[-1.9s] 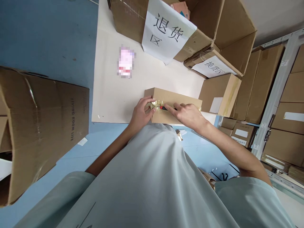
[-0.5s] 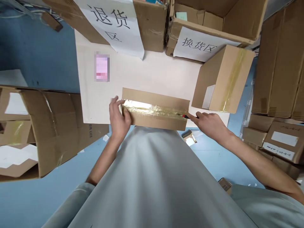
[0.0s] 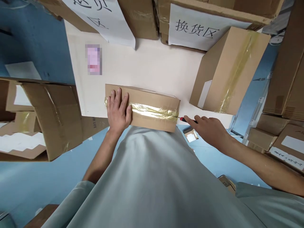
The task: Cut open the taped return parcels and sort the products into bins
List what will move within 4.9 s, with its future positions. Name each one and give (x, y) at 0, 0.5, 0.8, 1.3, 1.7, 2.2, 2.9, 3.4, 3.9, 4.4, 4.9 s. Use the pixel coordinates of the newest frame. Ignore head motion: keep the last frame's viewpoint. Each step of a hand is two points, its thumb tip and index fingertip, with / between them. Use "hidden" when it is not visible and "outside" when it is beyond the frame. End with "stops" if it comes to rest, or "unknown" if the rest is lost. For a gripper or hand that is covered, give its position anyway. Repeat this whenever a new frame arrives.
small taped cardboard parcel: (143, 108) (141, 109) (132, 110) (118, 112) (116, 112) (102, 116) (99, 120) (101, 118) (108, 121) (115, 118) (129, 103)
red and black utility knife: (185, 120) (180, 119) (173, 109) (168, 108) (168, 112) (135, 126) (94, 134) (93, 127) (97, 132) (129, 131) (163, 125)
left hand: (134, 106)/(130, 94) (130, 107)/(124, 93) (102, 104)/(98, 87) (74, 105)/(78, 86) (66, 110)/(77, 87) (79, 97)/(92, 91) (86, 106)/(95, 101) (89, 101)/(96, 99) (89, 101)/(98, 99) (84, 100)/(97, 96) (98, 82)/(97, 74)
right hand: (206, 129)/(185, 117) (181, 119)/(177, 117) (171, 109)/(169, 106) (162, 111)/(164, 108) (157, 114)/(165, 108) (123, 131)/(141, 121) (88, 142)/(102, 126) (89, 142)/(102, 124) (94, 151)/(102, 137) (120, 141)/(136, 130) (161, 123)/(162, 121)

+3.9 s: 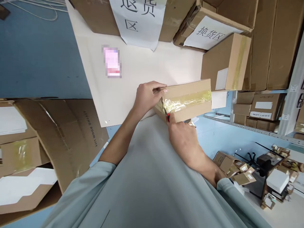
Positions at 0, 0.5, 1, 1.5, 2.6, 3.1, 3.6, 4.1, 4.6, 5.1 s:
small taped cardboard parcel: (184, 101) (186, 99) (185, 89) (195, 85) (185, 89) (185, 88) (187, 89) (183, 93) (168, 95) (187, 88)
red and black utility knife: (168, 117) (204, 103) (215, 98) (210, 96) (208, 95) (208, 93) (206, 101) (197, 90) (188, 93) (213, 92)
left hand: (165, 89)/(169, 87) (168, 86)/(165, 85) (177, 70)/(167, 65) (209, 91)/(206, 81) (198, 95)/(204, 85) (201, 95)/(205, 85) (197, 95)/(204, 85) (191, 101)/(196, 95) (186, 99)/(182, 86) (172, 93)/(163, 83)
right hand: (176, 131)/(171, 121) (204, 110)/(204, 104) (218, 95)/(210, 98) (214, 93)/(205, 94) (211, 102)/(208, 90) (210, 104)/(208, 89) (211, 113)/(205, 101) (198, 86)/(193, 89) (190, 87)/(185, 92) (213, 92)/(208, 92)

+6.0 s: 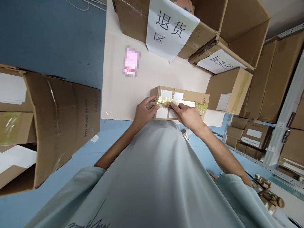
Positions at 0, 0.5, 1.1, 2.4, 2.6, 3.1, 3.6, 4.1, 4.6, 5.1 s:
small taped cardboard parcel: (181, 104) (179, 104) (182, 105) (179, 103) (179, 103) (176, 103) (174, 99) (181, 93) (200, 97) (198, 83)
red and black utility knife: (169, 106) (167, 105) (193, 107) (208, 108) (205, 108) (194, 108) (197, 105) (203, 104) (225, 99) (214, 109)
left hand: (159, 106)/(157, 96) (159, 106)/(160, 98) (159, 105)/(159, 98) (169, 102)/(165, 91) (169, 101)/(166, 90) (168, 100)/(161, 91) (153, 99)/(149, 87) (186, 104)/(187, 86) (178, 99)/(176, 91) (184, 73)/(185, 60)
right hand: (174, 110)/(171, 103) (181, 108)/(171, 102) (205, 111)/(195, 106) (219, 115)/(208, 107) (211, 111)/(204, 108) (196, 107)/(191, 107) (199, 104)/(194, 104) (205, 102)/(199, 102) (225, 99)/(220, 98) (213, 108)/(209, 106)

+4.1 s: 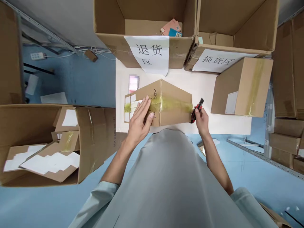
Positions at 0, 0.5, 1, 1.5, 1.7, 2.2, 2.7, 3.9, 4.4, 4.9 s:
small taped cardboard parcel: (159, 104) (181, 105) (178, 90) (176, 94) (175, 95) (177, 95) (180, 95) (189, 96) (184, 98) (181, 98)
red and black utility knife: (197, 110) (216, 102) (192, 116) (162, 107) (161, 106) (161, 110) (160, 117) (212, 116) (211, 107) (210, 114)
left hand: (155, 116)/(153, 98) (154, 111)/(158, 103) (162, 85)/(161, 73) (161, 89)/(162, 82) (161, 89)/(162, 82) (161, 91)/(163, 84) (161, 88)/(162, 81) (210, 99)/(210, 98) (208, 100)/(207, 100) (206, 100)/(207, 100)
right hand: (197, 108)/(195, 108) (213, 102)/(212, 101) (187, 117)/(190, 114) (158, 108)/(163, 102) (157, 107)/(163, 101) (159, 114)/(164, 111) (161, 123)/(164, 118) (212, 114)/(208, 112) (213, 111)/(208, 108) (213, 117)/(207, 116)

